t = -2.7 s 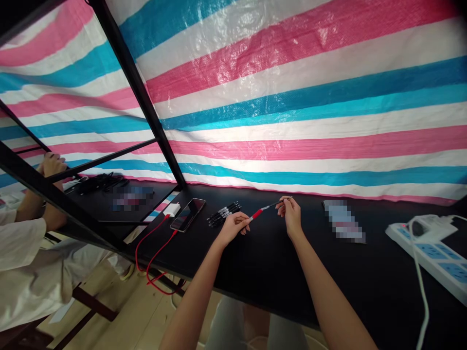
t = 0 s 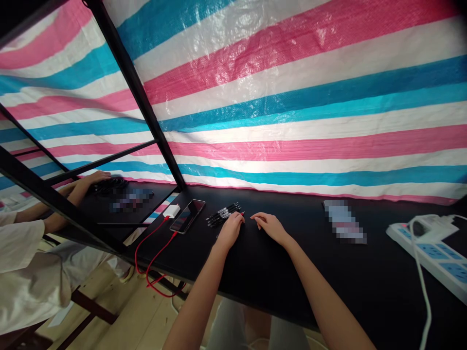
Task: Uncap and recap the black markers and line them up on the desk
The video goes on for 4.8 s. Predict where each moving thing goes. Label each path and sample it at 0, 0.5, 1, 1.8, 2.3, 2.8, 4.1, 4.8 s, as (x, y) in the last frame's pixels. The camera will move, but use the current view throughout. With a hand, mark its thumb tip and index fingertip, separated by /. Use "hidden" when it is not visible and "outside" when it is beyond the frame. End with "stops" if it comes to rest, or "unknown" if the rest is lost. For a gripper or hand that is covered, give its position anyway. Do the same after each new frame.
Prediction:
red marker pen: hidden hidden (235, 214) (235, 212) (232, 215) (244, 214) (247, 229) (261, 226)
thin pen refill: hidden hidden hidden hidden hidden hidden (284, 214) (264, 229)
left hand: (241, 221)/(246, 223) (242, 221)/(247, 223) (239, 216)/(238, 204) (237, 214)/(239, 208) (231, 217)/(229, 215) (245, 214)/(243, 218) (252, 224)/(253, 224) (246, 217)/(247, 211)
right hand: (257, 218)/(250, 218) (256, 219)/(250, 218) (256, 219)/(251, 220) (256, 220)/(251, 222) (256, 220)/(251, 222) (258, 211)/(252, 212) (296, 197)/(292, 204) (263, 214)/(264, 210)

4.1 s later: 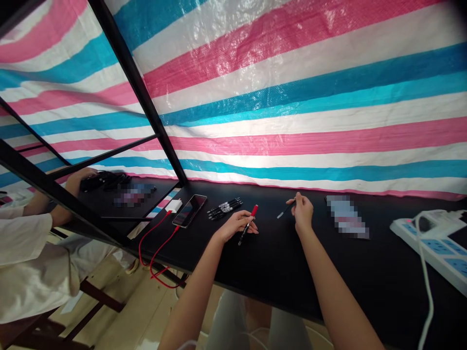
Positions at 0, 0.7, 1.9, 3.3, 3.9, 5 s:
red marker pen: (248, 224) (262, 221) stops
black marker pen: hidden hidden (242, 214) (247, 215) (244, 219) (259, 221)
thin pen refill: (285, 209) (266, 224) (265, 226) (265, 226) (265, 226) hidden
thin pen refill: hidden hidden hidden (275, 201) (274, 223) (266, 225)
left hand: (253, 218)/(254, 219) (247, 212)/(248, 206) (240, 213)/(241, 214) (249, 213)/(249, 213) (247, 211)/(244, 218) (257, 223)/(255, 220)
right hand: (298, 191)/(294, 199) (264, 209)/(265, 205) (264, 210)/(261, 206) (293, 192)/(290, 195) (269, 207)/(269, 211) (267, 217)/(265, 211)

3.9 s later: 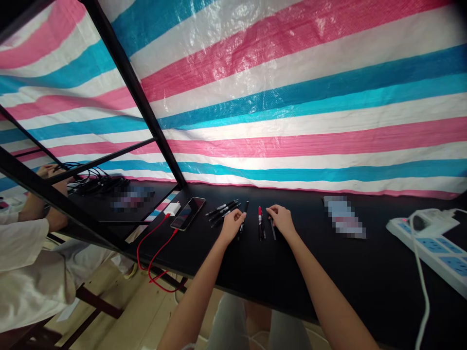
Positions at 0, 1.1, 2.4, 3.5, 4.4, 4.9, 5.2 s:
black marker pen: (242, 221) (257, 223) stops
black marker pen: (221, 219) (221, 219) (245, 212) (248, 220) (250, 223) stops
thin pen refill: hidden hidden hidden (289, 210) (266, 225) stops
left hand: (245, 213)/(242, 220) (255, 225)/(253, 222) (244, 213)/(244, 216) (249, 217)/(251, 219) (250, 224)/(244, 227) (252, 222)/(249, 225) (242, 218)/(243, 217)
right hand: (267, 208)/(267, 213) (265, 218)/(263, 212) (254, 212)/(249, 207) (296, 193)/(290, 200) (266, 220)/(266, 209) stops

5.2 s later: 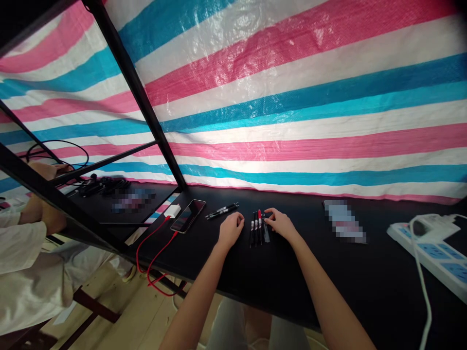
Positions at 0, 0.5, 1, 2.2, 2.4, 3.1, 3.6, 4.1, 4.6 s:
black marker pen: (224, 211) (226, 213) (244, 214) (246, 215) (243, 213) (248, 226) stops
black marker pen: (219, 212) (219, 212) (219, 212) (219, 212) (219, 212) (219, 212) (219, 212) (229, 213) (247, 213)
thin pen refill: hidden hidden hidden (265, 204) (283, 206) (272, 229) (269, 229) (269, 230) hidden
left hand: (243, 221)/(243, 220) (226, 217)/(224, 214) (238, 215)/(241, 215) (245, 218)/(248, 215) (243, 216)/(244, 214) (249, 225)/(244, 229) (248, 223)/(246, 223) (227, 216)/(226, 212) (242, 216)/(245, 217)
right hand: (266, 220)/(265, 214) (267, 219)/(265, 215) (266, 212)/(261, 210) (277, 200)/(269, 199) (305, 198)/(295, 199) (269, 214)/(268, 214) (269, 221)/(266, 217) (267, 218)/(267, 217) (265, 213)/(261, 210)

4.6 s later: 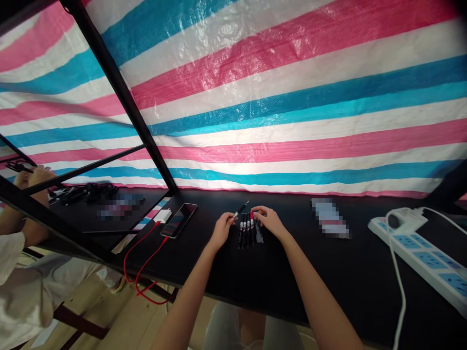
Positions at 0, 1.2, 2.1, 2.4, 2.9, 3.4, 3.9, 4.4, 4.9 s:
black marker pen: (236, 215) (232, 221) (238, 227) (238, 227) (238, 228) (238, 228) (238, 228) (235, 225) (229, 219)
left hand: (233, 218)/(236, 219) (231, 224)/(234, 217) (238, 226)/(239, 219) (238, 225)/(239, 219) (237, 224)/(239, 219) (225, 215)/(226, 221) (226, 216)/(227, 221) (236, 228)/(232, 227) (230, 223)/(227, 228)
right hand: (255, 214)/(252, 211) (265, 210)/(264, 217) (262, 215)/(261, 216) (262, 216)/(260, 215) (261, 216)/(260, 215) (267, 216)/(267, 223) (266, 217)/(266, 224) (263, 221)/(264, 223) (267, 220)/(269, 219)

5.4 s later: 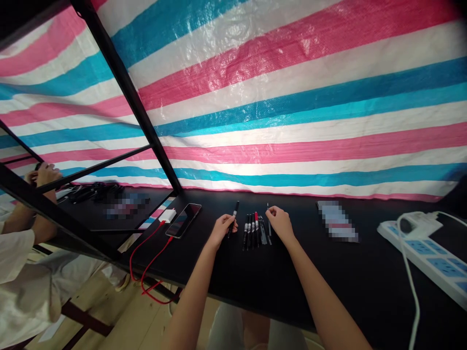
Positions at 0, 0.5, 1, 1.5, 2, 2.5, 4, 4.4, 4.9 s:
black marker pen: (245, 230) (245, 230) (245, 230) (245, 230) (245, 230) (245, 230) (239, 219) stops
black marker pen: (234, 216) (244, 220) (246, 221) (248, 224) (232, 213) (223, 218) stops
thin pen refill: hidden hidden hidden hidden hidden (264, 231) (268, 212) (259, 208) (260, 209)
thin pen refill: (269, 220) (268, 204) (269, 204) (264, 210) hidden hidden hidden hidden hidden
left hand: (236, 216)/(235, 222) (243, 223)/(243, 227) (244, 224)/(244, 228) (247, 226)/(246, 230) (232, 216)/(231, 219) (222, 220)/(220, 222) (240, 222)/(242, 224) stops
right hand: (268, 212)/(268, 216) (279, 201)/(275, 200) (278, 202)/(275, 202) (269, 205)/(265, 208) (267, 219)/(270, 220) (267, 223)/(270, 223) (274, 204)/(270, 206) stops

